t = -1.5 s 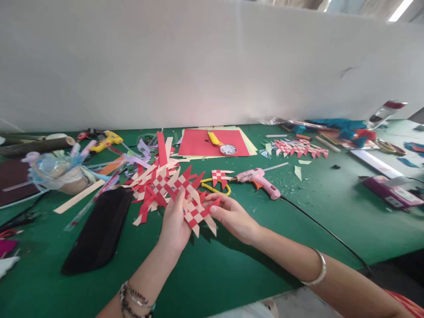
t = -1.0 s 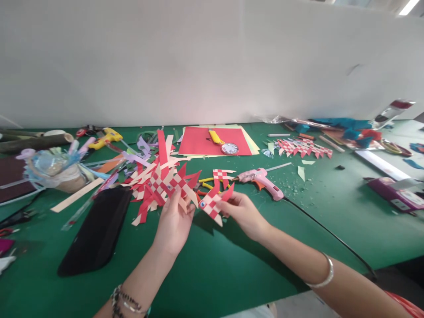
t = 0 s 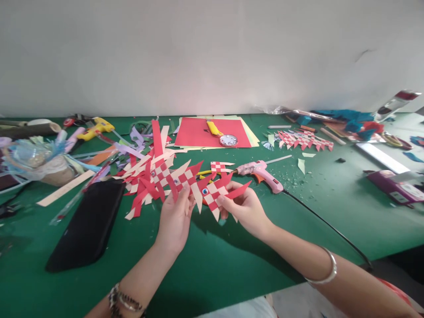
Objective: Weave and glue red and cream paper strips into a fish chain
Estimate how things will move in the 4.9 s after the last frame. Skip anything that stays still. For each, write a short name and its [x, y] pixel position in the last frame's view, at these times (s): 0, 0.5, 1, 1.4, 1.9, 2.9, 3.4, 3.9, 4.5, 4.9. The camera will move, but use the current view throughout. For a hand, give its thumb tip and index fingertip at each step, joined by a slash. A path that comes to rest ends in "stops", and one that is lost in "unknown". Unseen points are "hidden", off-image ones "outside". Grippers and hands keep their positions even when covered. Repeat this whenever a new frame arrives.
left hand: [190, 183]/[192, 191] [196, 189]/[194, 193] [202, 191]/[200, 194] [201, 190]/[200, 195] [202, 191]/[200, 191] [202, 194]/[202, 190] [202, 193]/[200, 196] [200, 192]/[199, 195] [207, 197]/[206, 199] [207, 198]/[205, 200]

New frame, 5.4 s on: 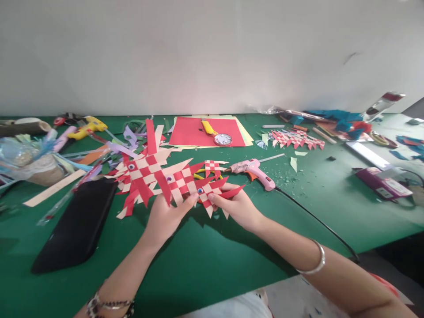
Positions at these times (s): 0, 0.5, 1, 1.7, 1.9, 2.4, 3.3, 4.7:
red and cream woven paper fish chain: [166, 178] [167, 178] [165, 177] [182, 179] [184, 181] [186, 180] [183, 180] [180, 179]
small red and cream woven paper fish: [210, 193] [211, 191] [211, 193] [216, 210] [216, 212] [215, 214] [214, 213] [212, 208]
blue googly eye: [200, 191] [202, 189] [201, 190] [208, 203] [209, 204] [208, 206] [208, 205] [205, 200]
left hand: [197, 195]/[195, 197] [198, 192]/[196, 201] [197, 192]/[195, 192] [204, 204]/[182, 215] [205, 205]/[180, 215] [203, 204]/[178, 214] [204, 201]/[185, 216] [202, 198]/[184, 215]
right hand: [207, 194]/[209, 201] [208, 192]/[208, 197] [206, 195]/[208, 200] [216, 191]/[213, 198] [211, 200]/[212, 207] [210, 201]/[213, 207] [206, 207]/[208, 204] [209, 198]/[211, 188]

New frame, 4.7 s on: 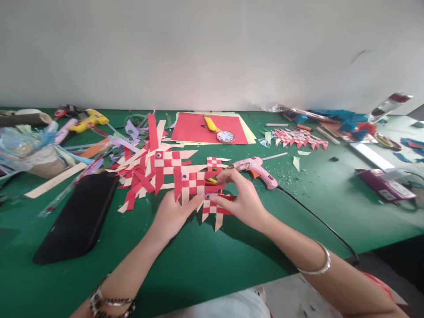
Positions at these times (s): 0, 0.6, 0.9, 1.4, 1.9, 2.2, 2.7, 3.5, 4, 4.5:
red and cream woven paper fish chain: [182, 174] [183, 175] [183, 175] [180, 174] [186, 173] [186, 173] [188, 170] [162, 180] [161, 214] [175, 199]
small red and cream woven paper fish: [214, 204] [215, 202] [216, 203] [215, 200] [215, 202] [215, 202] [215, 200] [209, 211] [193, 238] [196, 231]
blue googly eye: [207, 196] [209, 194] [210, 195] [210, 201] [214, 224] stops
left hand: [204, 194]/[186, 210] [205, 190]/[197, 209] [205, 190]/[198, 206] [206, 193]/[195, 208] [207, 195]/[191, 212] [208, 196]/[195, 209] [207, 194]/[189, 207] [189, 223]/[167, 232] [156, 254]/[159, 262] [177, 239]/[184, 214]
right hand: [211, 195]/[214, 185] [211, 196]/[209, 195] [215, 191]/[211, 195] [216, 190]/[219, 180] [214, 191]/[211, 197] [210, 196]/[210, 197] [213, 192]/[212, 199] [203, 200]/[203, 205] [213, 224]/[206, 219] [222, 222]/[217, 227]

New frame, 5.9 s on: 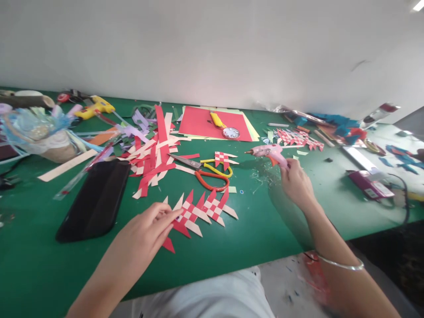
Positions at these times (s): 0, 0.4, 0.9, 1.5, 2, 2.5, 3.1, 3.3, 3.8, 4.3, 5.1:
pink hot glue gun: [271, 154] [235, 183] [232, 184] [232, 185] [240, 181] [269, 164] [271, 168] stops
blue googly eye: [241, 192] [241, 192] [241, 192] [241, 192] [241, 192] [241, 192] [242, 192] [242, 192] [241, 192] [235, 197] [232, 200]
left hand: [166, 224]/[184, 214] [176, 222]/[188, 218] [177, 223]/[189, 218] stops
right hand: [282, 168]/[282, 164] [241, 198]/[251, 185] [241, 197]/[246, 185] [244, 196]/[247, 186] [247, 196]/[254, 182] [274, 175]/[282, 175] [245, 194]/[242, 193] [244, 194]/[241, 194] [243, 194]/[242, 196] [238, 199]/[232, 196] [235, 202]/[234, 206]

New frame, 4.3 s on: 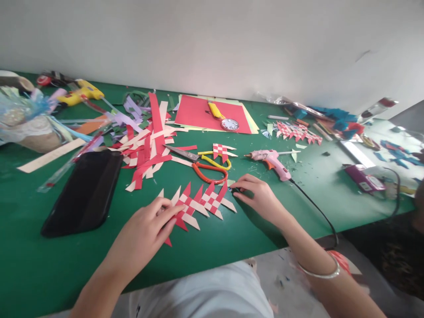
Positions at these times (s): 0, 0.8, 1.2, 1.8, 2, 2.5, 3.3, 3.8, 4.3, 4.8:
red and cream woven paper fish chain: [180, 207] [180, 207] [180, 207] [180, 207] [180, 207] [180, 207] [180, 207] [170, 215] [174, 215] [179, 221]
small red and cream woven paper fish: [212, 201] [212, 201] [212, 201] [212, 201] [212, 201] [212, 201] [212, 201] [211, 203] [215, 207] [223, 224]
blue googly eye: [233, 190] [230, 193] [222, 195] [208, 199] [203, 202] [203, 203] [202, 203] [202, 203] [206, 207] [214, 219]
left hand: [175, 218]/[184, 210] [175, 218]/[184, 210] [175, 218]/[184, 209] [176, 218]/[185, 210] [174, 218]/[184, 210] [174, 218]/[184, 210] [175, 218]/[184, 209] [169, 217]/[165, 196] [170, 219]/[165, 214] [165, 202]/[165, 206]
right hand: [236, 193]/[230, 189] [233, 195]/[231, 199] [237, 194]/[230, 197] [214, 204]/[207, 207] [208, 205]/[205, 209] [206, 205]/[205, 206] [206, 204]/[202, 211] [230, 189]/[223, 188] [214, 193]/[205, 185] [197, 217]/[191, 200]

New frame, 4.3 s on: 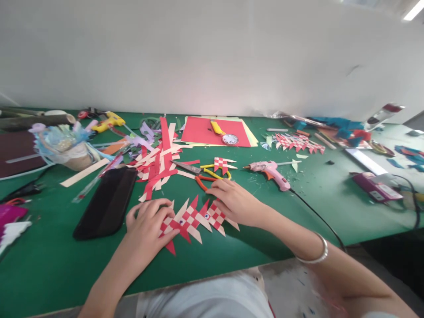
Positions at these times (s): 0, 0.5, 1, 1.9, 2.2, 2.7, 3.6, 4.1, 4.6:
red and cream woven paper fish chain: [179, 222] [183, 226] [184, 208] [193, 118] [196, 113] [170, 116] [171, 119] [186, 127] [196, 134]
small red and cream woven paper fish: [215, 216] [223, 231] [223, 221] [231, 161] [231, 152] [208, 132] [193, 128] [202, 133] [215, 140]
pink hot glue gun: [270, 171] [270, 171] [270, 171] [270, 171] [270, 171] [270, 171] [269, 161] [269, 140] [272, 145]
blue googly eye: [207, 216] [214, 226] [214, 216] [222, 155] [222, 147] [198, 129] [185, 125] [194, 130] hidden
left hand: [176, 226]/[172, 222] [171, 210]/[172, 214] [145, 198]/[145, 189] [210, 141]/[199, 154] [213, 136]/[200, 150] [190, 121]/[184, 137] [176, 118]/[172, 128] [189, 127]/[186, 132] [202, 135]/[197, 142]
right hand: [214, 202]/[206, 195] [199, 225]/[195, 209] [200, 201]/[204, 204] [219, 128]/[215, 134] [239, 120]/[233, 123] [273, 136]/[278, 152] [274, 162]/[276, 169] [259, 156]/[269, 151] [259, 160]/[273, 164]

